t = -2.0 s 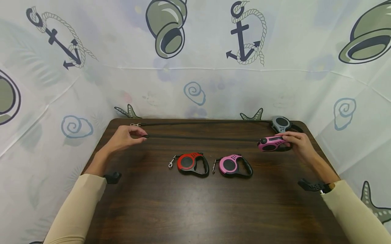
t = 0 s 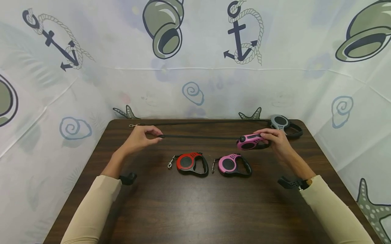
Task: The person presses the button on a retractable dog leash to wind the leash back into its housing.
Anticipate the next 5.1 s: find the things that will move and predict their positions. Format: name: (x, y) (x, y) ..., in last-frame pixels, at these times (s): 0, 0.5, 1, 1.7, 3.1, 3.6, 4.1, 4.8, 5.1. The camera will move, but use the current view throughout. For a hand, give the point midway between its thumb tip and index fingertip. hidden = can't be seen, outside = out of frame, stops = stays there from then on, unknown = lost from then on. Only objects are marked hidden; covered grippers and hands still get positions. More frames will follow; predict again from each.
pink retractable dog leash: (252, 142) (247, 142) (242, 142) (235, 141) (220, 142) (216, 144) (212, 145) (209, 142) (206, 142)
left hand: (157, 138) (162, 139) (165, 139) (172, 140) (181, 142) (186, 143) (189, 145) (189, 142) (188, 140)
right hand: (252, 134) (248, 133) (243, 133) (235, 132) (219, 134) (215, 135) (211, 136) (208, 134) (204, 132)

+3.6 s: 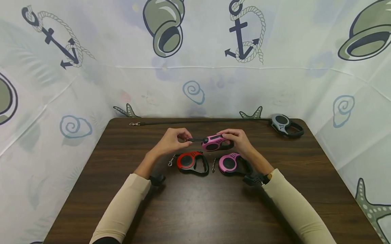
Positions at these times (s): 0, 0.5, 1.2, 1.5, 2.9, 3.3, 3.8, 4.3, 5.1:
pink retractable dog leash: (216, 143) (212, 145) (209, 142) (207, 141) (193, 138) (193, 138) stops
left hand: (186, 142) (190, 144) (190, 141) (189, 139) (177, 137) (177, 138) (177, 139) (177, 138) (154, 130)
right hand: (216, 134) (212, 135) (208, 133) (205, 132) (192, 132) (192, 133) (192, 134) (193, 134) (214, 132)

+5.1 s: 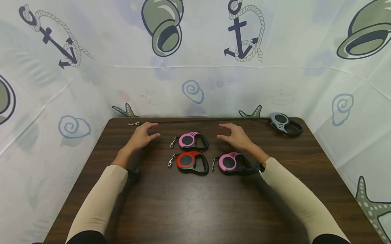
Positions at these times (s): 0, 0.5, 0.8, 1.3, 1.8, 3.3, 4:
left hand: (154, 130) (142, 128) (140, 127) (140, 125) (140, 125) (135, 132) (134, 133)
right hand: (213, 131) (239, 130) (257, 128) (274, 127) (274, 127) (279, 133) (279, 132)

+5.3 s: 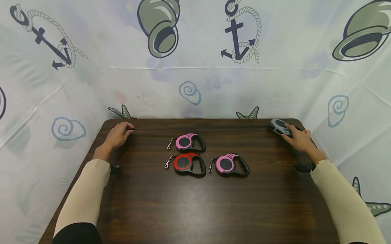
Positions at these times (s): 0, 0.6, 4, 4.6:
gray retractable dog leash: (283, 127) (286, 125) (298, 140) (293, 139)
left hand: (129, 130) (128, 127) (124, 139) (131, 136)
right hand: (278, 129) (283, 124) (300, 133) (294, 131)

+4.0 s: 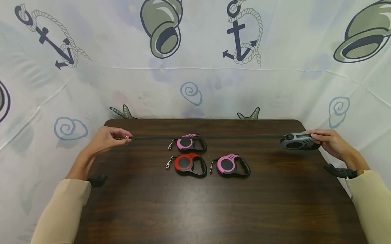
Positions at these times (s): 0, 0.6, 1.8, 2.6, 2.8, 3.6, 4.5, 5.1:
gray retractable dog leash: (299, 141) (294, 139) (282, 139) (274, 140) (274, 140) (268, 142) (263, 144) (259, 145)
left hand: (126, 139) (133, 136) (148, 135) (154, 135) (154, 135) (157, 135) (162, 136) (165, 137)
right hand: (302, 134) (296, 132) (282, 131) (275, 132) (273, 132) (268, 132) (262, 137) (258, 138)

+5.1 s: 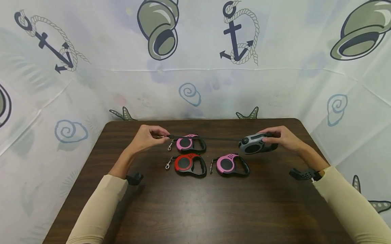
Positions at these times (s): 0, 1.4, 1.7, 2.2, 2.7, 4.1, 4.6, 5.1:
gray retractable dog leash: (257, 144) (243, 145) (240, 146) (237, 147) (231, 148) (219, 149) (218, 149) (219, 145)
left hand: (163, 137) (170, 143) (171, 143) (175, 144) (177, 146) (190, 148) (192, 147) (195, 144)
right hand: (256, 137) (241, 139) (239, 140) (235, 141) (229, 142) (216, 143) (215, 142) (216, 139)

